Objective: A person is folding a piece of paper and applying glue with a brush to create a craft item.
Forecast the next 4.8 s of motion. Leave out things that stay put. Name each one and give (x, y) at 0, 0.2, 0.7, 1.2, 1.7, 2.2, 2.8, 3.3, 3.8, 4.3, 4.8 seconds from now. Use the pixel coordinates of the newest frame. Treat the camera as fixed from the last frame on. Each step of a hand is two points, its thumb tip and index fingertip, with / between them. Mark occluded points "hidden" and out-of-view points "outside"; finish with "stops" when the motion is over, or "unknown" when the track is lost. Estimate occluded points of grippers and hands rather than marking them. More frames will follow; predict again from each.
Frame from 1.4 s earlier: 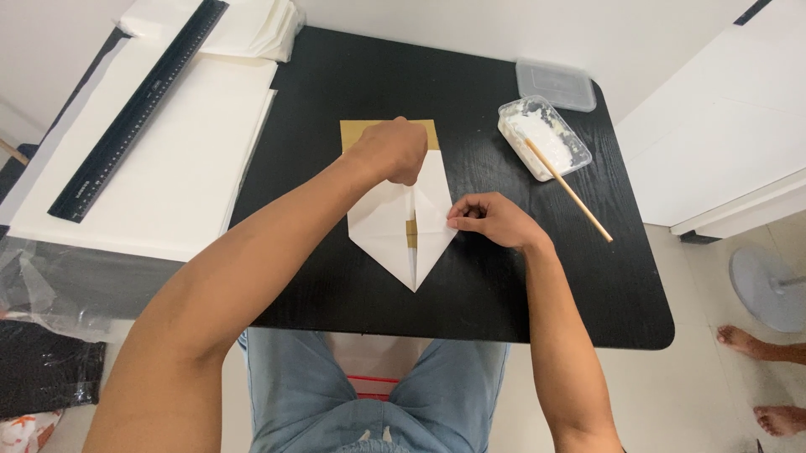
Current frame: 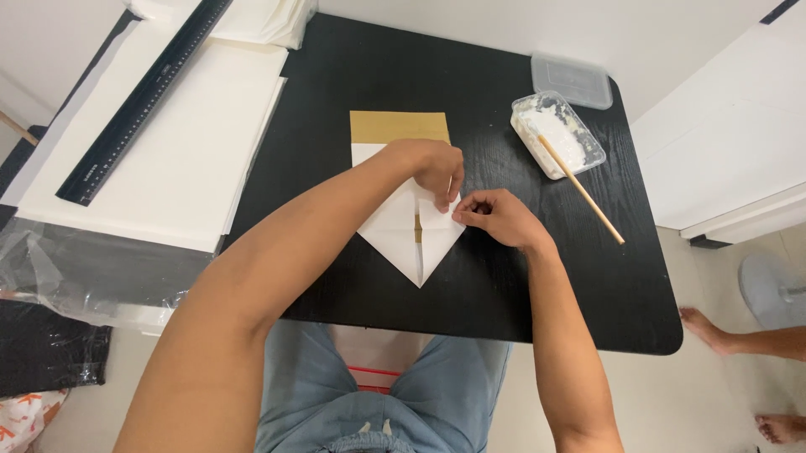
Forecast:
left hand: (441, 211)/(451, 200) (437, 203)/(449, 195) (419, 183)/(430, 176) (418, 180)/(430, 173) (415, 172)/(424, 173) (416, 163)/(424, 167) (417, 166)/(426, 166) (423, 172)/(431, 166) (425, 171)/(437, 166) (444, 168)/(445, 165) (448, 208)/(445, 198)

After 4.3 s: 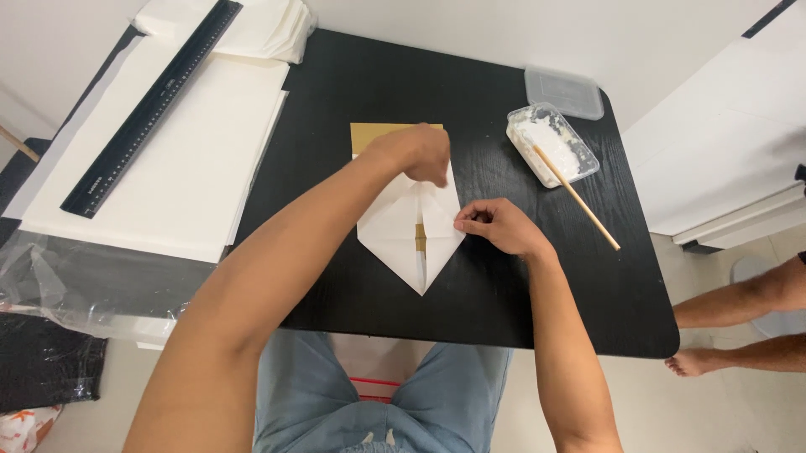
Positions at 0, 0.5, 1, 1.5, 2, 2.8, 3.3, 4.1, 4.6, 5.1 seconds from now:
left hand: (443, 178)/(444, 174) (448, 217)/(445, 207) (430, 190)/(432, 183) (420, 179)/(424, 171) (401, 178)/(405, 169) (369, 218)/(369, 215) (371, 223)/(371, 214) (369, 213)/(369, 213) stops
right hand: (457, 227)/(455, 225) (456, 225)/(456, 224) (457, 226)/(455, 224) (457, 226)/(457, 224) (458, 229)/(455, 227) (456, 225)/(454, 224) (458, 225)/(455, 224) (470, 201)/(462, 206) (468, 207)/(462, 213) (465, 214)/(464, 217)

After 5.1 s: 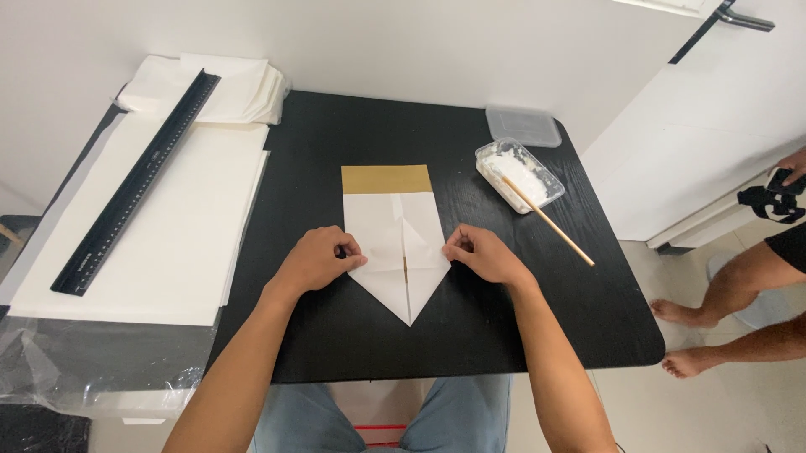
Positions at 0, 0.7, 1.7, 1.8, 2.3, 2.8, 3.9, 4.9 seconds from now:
left hand: (361, 260)/(360, 259) (359, 261)/(360, 258) (359, 263)/(361, 256) (360, 262)/(362, 255) (354, 261)/(356, 255) (356, 294)/(355, 292) (361, 255)/(359, 248) (360, 257)/(361, 256)
right hand: (449, 249)/(448, 252) (450, 251)/(453, 256) (441, 255)/(441, 255) (442, 256)/(439, 255) (440, 256)/(439, 255) (439, 256)/(439, 254) (439, 257)/(439, 254) (368, 256)/(371, 251)

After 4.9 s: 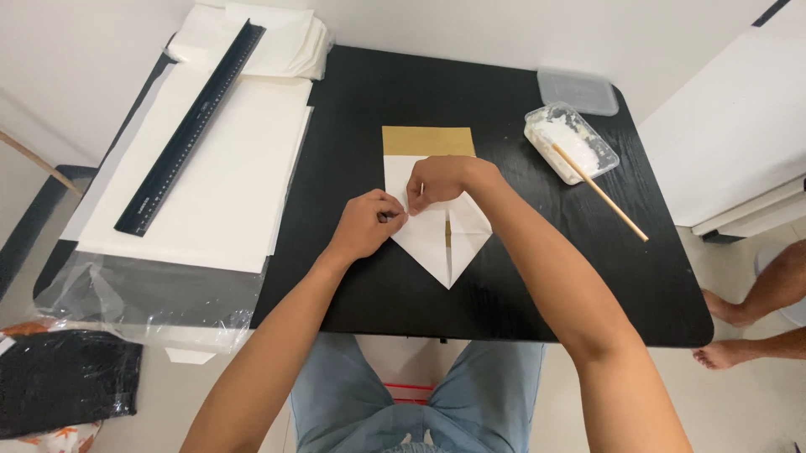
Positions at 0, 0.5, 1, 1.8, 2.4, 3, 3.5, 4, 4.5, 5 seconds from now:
left hand: (404, 216)/(404, 215) (404, 218)/(405, 216) (404, 217)/(407, 215) (405, 218)/(407, 214) (404, 219)/(407, 214) (405, 219)/(406, 214) (410, 208)/(412, 202) (412, 208)/(413, 206) (410, 214)/(411, 202) (402, 246)/(400, 244)
right hand: (411, 216)/(413, 211) (429, 193)/(431, 188) (475, 211)/(475, 212) (447, 187)/(447, 186) (427, 184)/(428, 178) (437, 173)/(437, 169) (467, 206)/(464, 202) (468, 209)/(466, 204) (467, 213)/(465, 204) (467, 215)/(466, 207)

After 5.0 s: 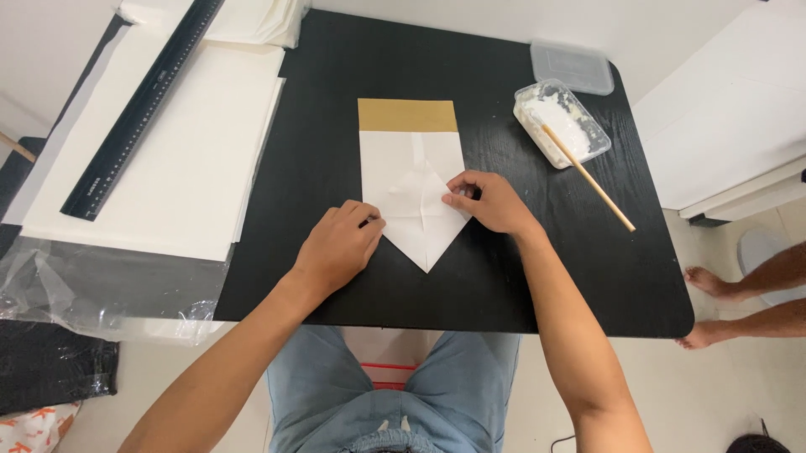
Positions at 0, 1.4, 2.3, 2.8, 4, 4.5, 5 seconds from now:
left hand: (377, 234)/(377, 230) (385, 246)/(395, 236) (405, 277)/(410, 254) (409, 285)/(419, 262) (383, 198)/(386, 196) (381, 198)/(385, 198) (383, 201)/(384, 203)
right hand: (447, 201)/(447, 192) (466, 231)/(457, 220) (467, 249)/(458, 238) (445, 280)/(429, 270) (401, 187)/(396, 183) (413, 170)/(410, 170) (463, 180)/(462, 184)

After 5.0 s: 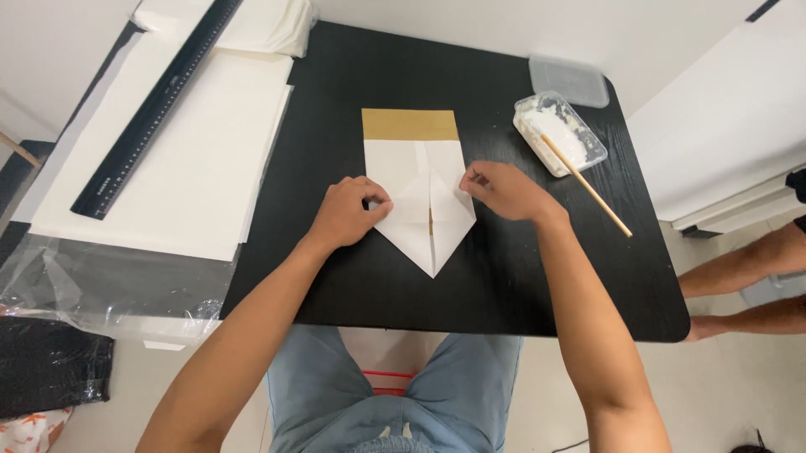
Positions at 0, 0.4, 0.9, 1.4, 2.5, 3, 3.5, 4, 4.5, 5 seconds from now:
left hand: (388, 206)/(388, 208) (394, 206)/(390, 203) (398, 204)/(395, 197) (402, 191)/(399, 190) (399, 194)/(399, 194) (398, 196)/(399, 194) (398, 196)/(399, 194) (404, 205)/(399, 191) (402, 197)/(400, 190) (400, 195)/(400, 192)
right hand: (466, 186)/(465, 191) (455, 207)/(456, 200) (449, 205)/(453, 195) (454, 204)/(453, 190) (470, 189)/(459, 194) (471, 188)/(463, 193) (460, 192)/(461, 194) (450, 202)/(453, 196) (447, 204)/(452, 196) (462, 191)/(455, 190)

